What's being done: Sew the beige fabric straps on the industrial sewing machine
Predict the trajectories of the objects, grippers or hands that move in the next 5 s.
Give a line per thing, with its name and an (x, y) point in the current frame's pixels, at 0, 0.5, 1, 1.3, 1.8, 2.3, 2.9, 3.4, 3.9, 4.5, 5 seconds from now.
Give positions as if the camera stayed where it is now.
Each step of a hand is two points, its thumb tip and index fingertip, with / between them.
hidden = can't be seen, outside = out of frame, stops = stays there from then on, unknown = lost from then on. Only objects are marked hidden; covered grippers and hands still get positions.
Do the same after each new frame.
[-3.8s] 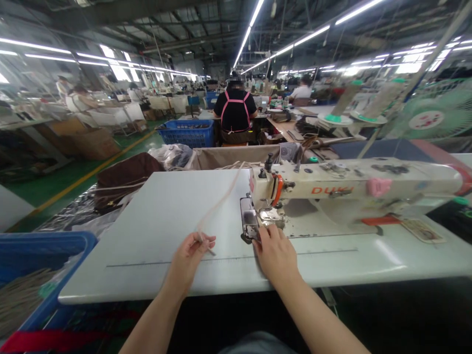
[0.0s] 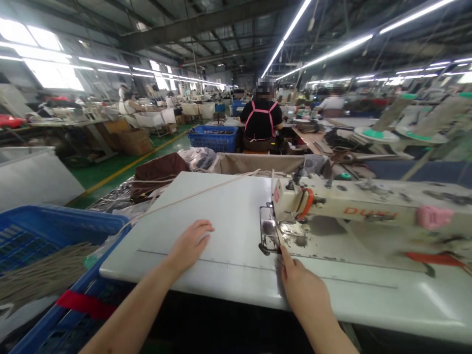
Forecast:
beige fabric strap: (277, 226) (278, 234) (274, 223) (272, 222) (272, 221) (270, 207) (268, 213) (261, 204) (262, 213) (268, 217) (257, 219)
small thread snips: hidden (280, 268) (282, 275) (282, 274) (282, 275) (284, 277) (284, 276) (282, 277) (285, 277) (297, 276) (305, 278)
left hand: (206, 235)/(212, 231) (270, 245)/(279, 239) (270, 244)/(278, 236) (271, 242)/(278, 233) (271, 241)/(278, 232) (274, 219)/(280, 215) (266, 224)/(269, 225) (266, 229)/(268, 231) (271, 240)/(272, 241) (278, 247)/(278, 249) (284, 268)/(283, 251)
right hand: (288, 267)/(283, 246) (290, 271)/(285, 250) (290, 275)/(284, 265) (289, 275)/(284, 266) (290, 275)/(285, 266) (291, 274)/(286, 267) (291, 276)/(286, 270) (292, 278)/(286, 270) (294, 278)/(287, 268) (302, 279)/(293, 270) (303, 273)/(295, 266)

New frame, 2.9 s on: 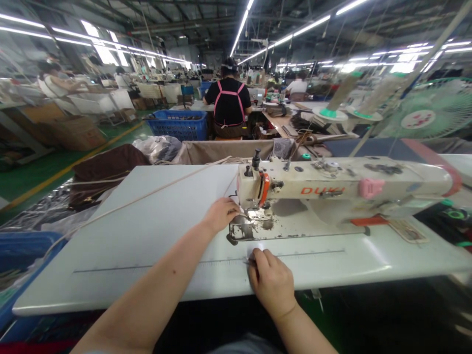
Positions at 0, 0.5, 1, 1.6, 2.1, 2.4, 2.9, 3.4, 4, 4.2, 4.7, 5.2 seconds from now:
beige fabric strap: (144, 195) (144, 195) (144, 195) (144, 195) (144, 195) (144, 195) (144, 195) (144, 195) (156, 187) (152, 190) (142, 196) (178, 246)
beige fabric strap: (237, 201) (230, 192) (232, 202) (238, 206) (226, 209) (212, 235) (196, 277) (260, 290) (253, 282) (254, 278) (255, 262) (244, 241)
small thread snips: (251, 262) (250, 262) (252, 262) (263, 260) (270, 259) (261, 247) (257, 260) (257, 258) (257, 257) (258, 256) (258, 255) (258, 272)
left hand: (236, 212)/(239, 213) (235, 217)/(238, 219) (241, 227)/(242, 228) (247, 234)/(247, 235) (253, 252)/(252, 236) (255, 265)/(257, 259) (256, 324)/(249, 323) outside/(258, 351) (97, 219)/(92, 210) (81, 226)/(85, 226) (120, 227)/(120, 230) (183, 266)/(189, 253)
right hand: (258, 260)/(253, 255) (259, 262)/(253, 255) (260, 262)/(254, 254) (267, 261)/(259, 254) (268, 256)/(261, 250) (268, 247)/(251, 236) (251, 252)/(243, 242) (254, 252)/(246, 240) (251, 252)/(246, 238) (254, 250)/(246, 237) (253, 251)/(246, 236) (239, 271)/(235, 261)

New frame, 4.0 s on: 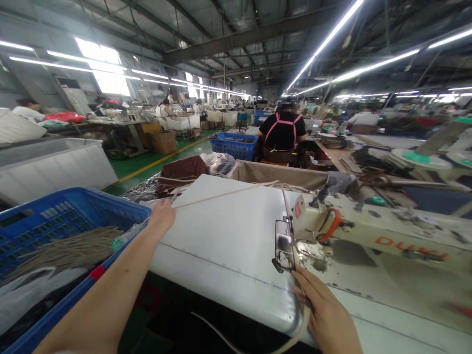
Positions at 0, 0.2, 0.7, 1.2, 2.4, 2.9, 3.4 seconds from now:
beige fabric strap: (218, 196) (213, 197) (210, 201) (240, 252) (284, 337) (290, 346) (303, 346)
beige fabric strap: (302, 325) (302, 321) (304, 304) (298, 274) (310, 311) stops
small thread snips: (305, 300) (305, 299) (305, 298) (307, 317) outside outside outside
left hand: (175, 209)/(173, 202) (165, 211)/(165, 212) (188, 220)/(186, 223) (238, 273)/(239, 264) (267, 284)/(266, 275) (260, 273)/(260, 263) (247, 257)/(243, 248)
right hand: (299, 291)/(293, 272) (300, 290)/(292, 272) (299, 290)/(292, 270) (285, 304)/(279, 292) outside outside outside

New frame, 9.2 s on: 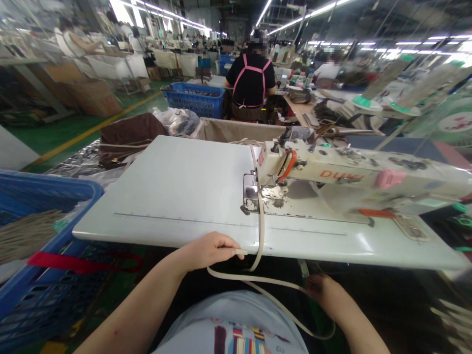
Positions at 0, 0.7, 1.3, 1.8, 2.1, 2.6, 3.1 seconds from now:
beige fabric strap: (284, 284) (267, 289) (256, 281) (257, 280) (257, 278) (257, 273) (257, 273)
small thread snips: (313, 285) (276, 272) (273, 269) (273, 269) stops
left hand: (237, 254)/(242, 258) (249, 274)/(252, 284) (249, 275)/(253, 288) (251, 275)/(253, 286) (245, 280)/(250, 277) (239, 267)/(246, 264) (237, 267)/(245, 265)
right hand: (308, 285)/(306, 289) (257, 274)/(257, 277) (256, 277)/(255, 278) (257, 277)/(256, 279) (260, 274)/(258, 276) stops

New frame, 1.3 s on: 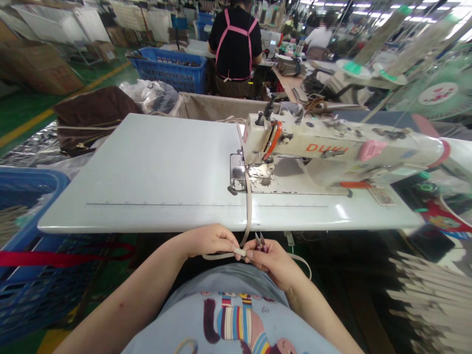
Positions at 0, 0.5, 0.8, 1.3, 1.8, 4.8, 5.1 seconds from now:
beige fabric strap: (245, 255) (245, 254) (246, 252) (245, 247) (245, 248) outside (57, 168)
small thread snips: (260, 243) (261, 242) (263, 241) (264, 240) (264, 241) outside (152, 201)
left hand: (237, 250)/(242, 260) (239, 250)/(242, 259) (234, 254)/(240, 252) (228, 244)/(235, 241) (226, 244)/(234, 241) outside (12, 208)/(33, 204)
right hand: (244, 251)/(244, 252) (245, 251)/(244, 253) (248, 248)/(247, 250) (249, 245)/(249, 248) (250, 247)/(249, 249) (51, 8)/(70, 1) (152, 202)/(136, 193)

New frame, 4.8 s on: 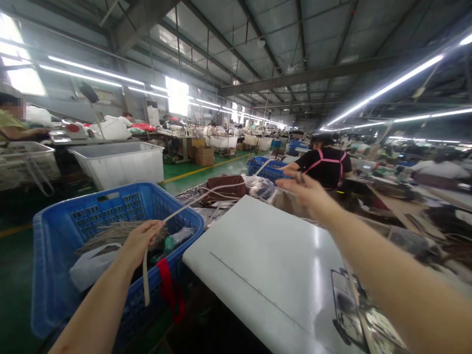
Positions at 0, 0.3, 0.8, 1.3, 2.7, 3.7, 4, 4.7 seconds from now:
beige fabric strap: (203, 196) (202, 217) (201, 222) (203, 225) (195, 215) stops
beige fabric strap: (361, 315) (361, 315) (361, 315) (361, 315) (378, 344) outside outside outside
small thread snips: (296, 177) (252, 284) (253, 296) (252, 299) outside outside outside outside
left hand: (165, 223)/(165, 224) (180, 235)/(182, 234) (193, 230)/(190, 234) (167, 246)/(174, 240) (280, 273)/(291, 274) (290, 287)/(298, 285) outside/(370, 347) (360, 353)/outside
right hand: (283, 179)/(284, 173) (252, 285)/(242, 267) (259, 299)/(243, 283) (258, 298)/(242, 282) outside outside/(365, 351) outside/(368, 351) outside

